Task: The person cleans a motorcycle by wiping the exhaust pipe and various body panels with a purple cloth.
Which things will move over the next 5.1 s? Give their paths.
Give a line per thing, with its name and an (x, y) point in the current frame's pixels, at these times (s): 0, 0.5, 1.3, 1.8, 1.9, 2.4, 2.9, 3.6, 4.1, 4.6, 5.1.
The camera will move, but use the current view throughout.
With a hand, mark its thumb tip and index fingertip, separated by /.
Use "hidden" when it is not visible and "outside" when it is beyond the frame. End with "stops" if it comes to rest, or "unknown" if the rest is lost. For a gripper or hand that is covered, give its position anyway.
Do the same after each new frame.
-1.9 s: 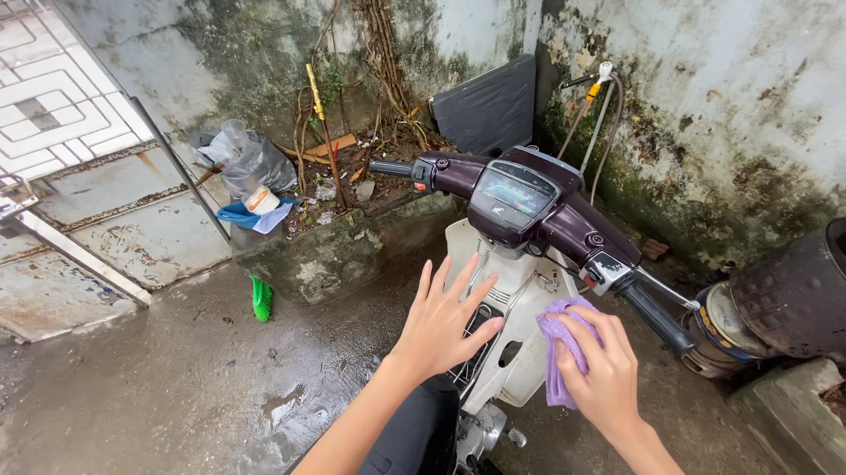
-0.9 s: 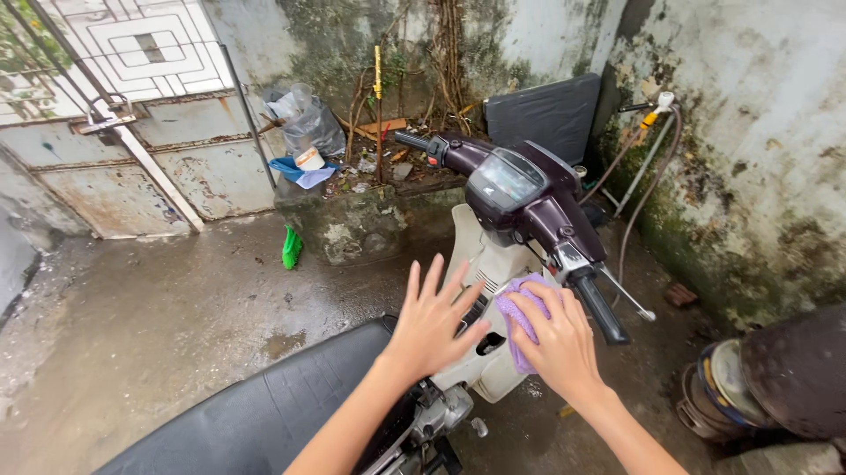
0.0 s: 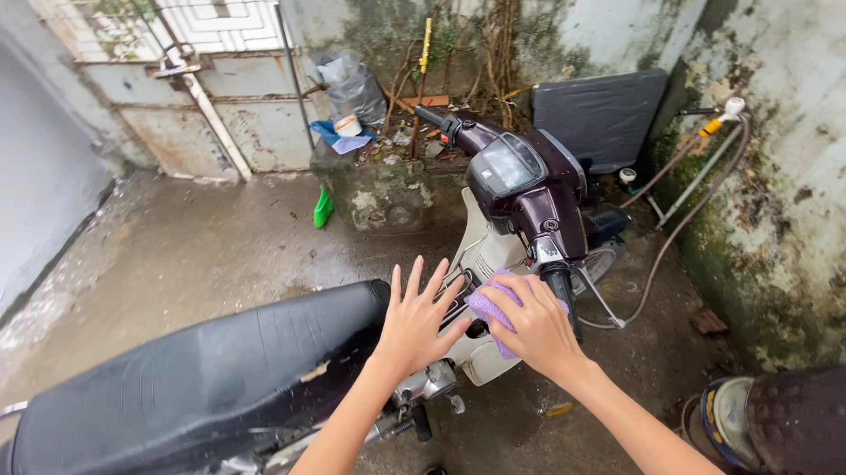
purple cloth: (500, 309) (470, 295) (448, 292) (445, 295) (443, 296) (462, 313) (496, 339) (498, 355) (497, 384) (499, 363) (474, 349)
left hand: (470, 322)/(462, 281) (442, 314)/(432, 276) (434, 312)/(428, 266) (444, 323)/(449, 321) (443, 322)/(451, 318) (440, 354)/(456, 332) (465, 358)/(463, 330) (474, 380)/(475, 355) (458, 378)/(466, 363) (453, 372)/(463, 354) (451, 380)/(458, 364)
right hand: (491, 312)/(484, 294) (468, 301)/(457, 282) (444, 296)/(437, 283) (436, 306)/(421, 285) (432, 306)/(418, 282) (448, 333)/(439, 303) (489, 348)/(481, 333) (492, 363)/(495, 355) (494, 392)/(485, 385) (491, 366)/(484, 365) (462, 355)/(459, 357)

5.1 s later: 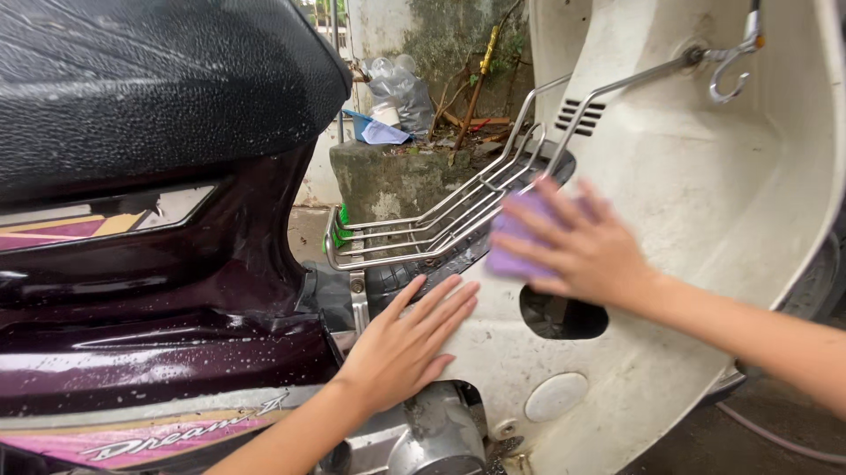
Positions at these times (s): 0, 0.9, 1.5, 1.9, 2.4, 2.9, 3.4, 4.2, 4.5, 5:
purple cloth: (531, 234) (569, 199) (500, 261) (532, 224) (547, 260) (594, 191) (506, 318) (506, 326) (499, 324) (644, 170)
left hand: (456, 362)/(479, 298) (460, 349)/(459, 276) (452, 357)/(456, 281) (448, 357)/(457, 280) (454, 357)/(459, 282) stops
right hand: (495, 277)/(484, 235) (573, 229)/(566, 175) (491, 295)/(472, 266) (514, 260)/(517, 209) (523, 242)/(515, 263) (586, 205)/(585, 170) (505, 325)/(492, 288) (491, 314)/(491, 283) (488, 306)/(490, 276) (599, 204)/(624, 145)

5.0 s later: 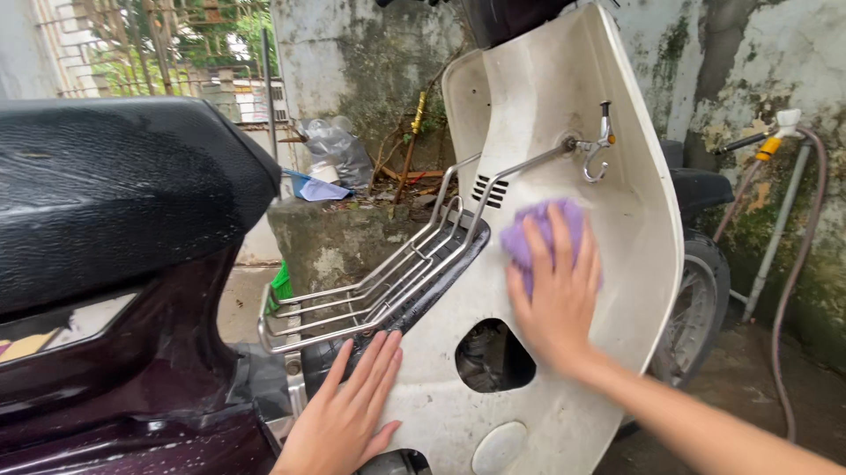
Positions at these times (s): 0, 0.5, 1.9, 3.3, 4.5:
purple cloth: (545, 240) (509, 295) (512, 270) (523, 219) (532, 337)
left hand: (406, 427)/(404, 349) (427, 404)/(419, 335) (449, 356)/(451, 303) (449, 344)/(454, 294) (445, 339)/(451, 296)
right hand: (514, 268)/(526, 221) (485, 328)/(470, 290) (491, 277)/(497, 239) (504, 225)/(512, 187) (508, 342)/(534, 314)

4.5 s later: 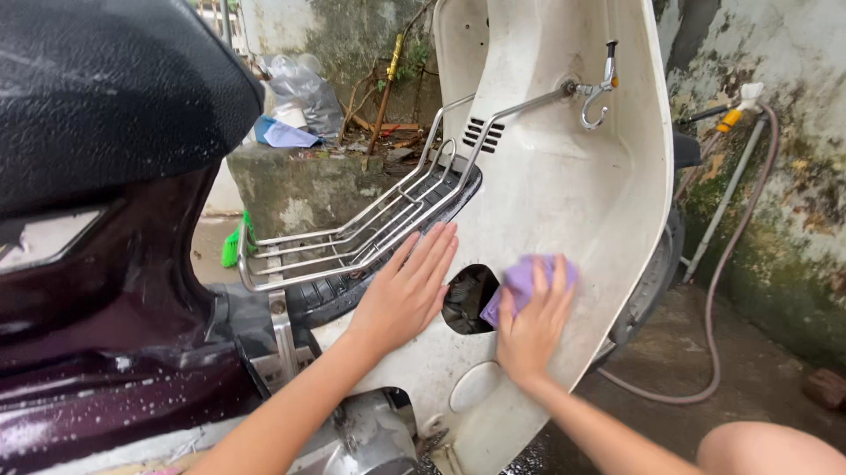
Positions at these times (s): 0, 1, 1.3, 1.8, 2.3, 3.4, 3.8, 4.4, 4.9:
purple cloth: (531, 284) (529, 252) (434, 285) (425, 302) (451, 276) (442, 286) (423, 297) (387, 317) (354, 318)
left hand: (448, 284)/(456, 240) (443, 297)/(453, 250) (378, 369)/(381, 310) (362, 397)/(341, 326) (353, 399)/(346, 330) (331, 406)/(331, 336) (327, 407)/(320, 337) (329, 413)/(314, 340) (330, 410)/(313, 339)
right hand: (507, 289)/(535, 261) (511, 255)/(530, 227) (412, 322)/(388, 288) (406, 359)/(373, 321) (424, 317)/(412, 268) (431, 317)/(415, 300) (415, 334)/(391, 318) (381, 356)/(344, 334) (345, 362)/(319, 312)

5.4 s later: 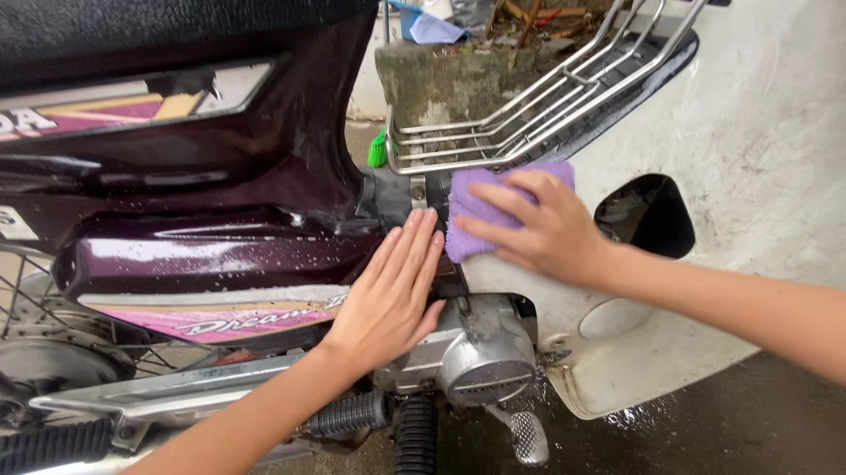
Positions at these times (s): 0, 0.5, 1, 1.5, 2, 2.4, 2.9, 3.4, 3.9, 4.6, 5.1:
purple cloth: (497, 207) (501, 221) (499, 263) (534, 255) (556, 254) (584, 318) (600, 322) (615, 305) (613, 299) (587, 350) (598, 346)
left hand: (447, 299)/(441, 232) (446, 297)/(440, 233) (445, 301)/(442, 232) (483, 265)/(504, 212) (516, 283)/(527, 222) (550, 304)/(598, 268) (557, 303)/(605, 282) (553, 303)/(601, 281) (543, 296)/(588, 262) stops
right hand: (486, 250)/(461, 222) (490, 269)/(463, 242) (496, 293)/(468, 292) (533, 287)/(501, 261) (527, 260)/(541, 229) (557, 320)/(595, 297) (615, 309)/(650, 325) (604, 294)/(653, 289) (603, 292)/(634, 275) (576, 345)/(615, 338) (580, 341)/(619, 325)

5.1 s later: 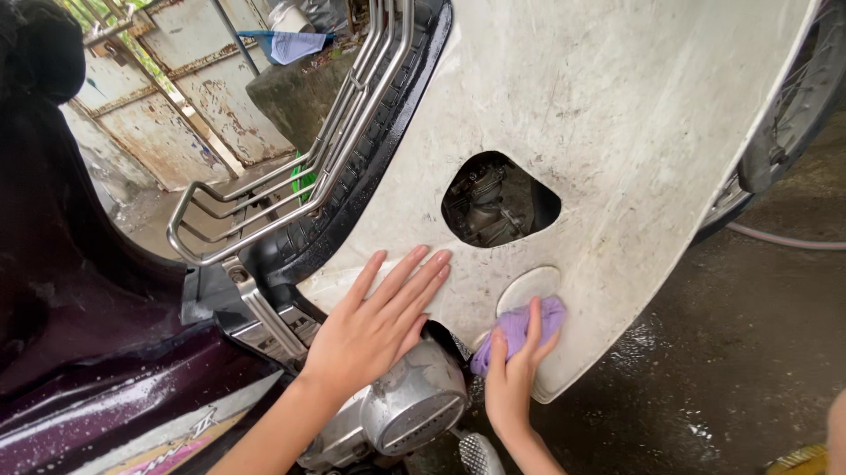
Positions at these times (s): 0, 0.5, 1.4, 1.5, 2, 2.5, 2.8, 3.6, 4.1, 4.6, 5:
purple cloth: (521, 332) (520, 256) (542, 247) (541, 250) (475, 321) (469, 291) (497, 325) (589, 195) (575, 131) (513, 44) (606, 48)
left hand: (430, 318)/(451, 265) (430, 322)/(445, 264) (434, 321)/(417, 251) (434, 321)/(418, 252) (434, 315)/(421, 251) (428, 310)/(417, 250) (421, 321)/(412, 259) (453, 319)/(485, 271) (605, 312)/(576, 271) (585, 338)/(562, 293) (585, 335)/(564, 290)
right hand: (500, 335)/(535, 301) (501, 279)/(548, 229) (523, 246)/(571, 208) (525, 252)/(572, 215) (446, 337)/(446, 293) (446, 298)/(443, 261) (491, 344)/(496, 296) (606, 137)/(634, 118) (606, 162)/(496, 170) (514, 71)/(485, 72) (643, 85)/(570, 96)

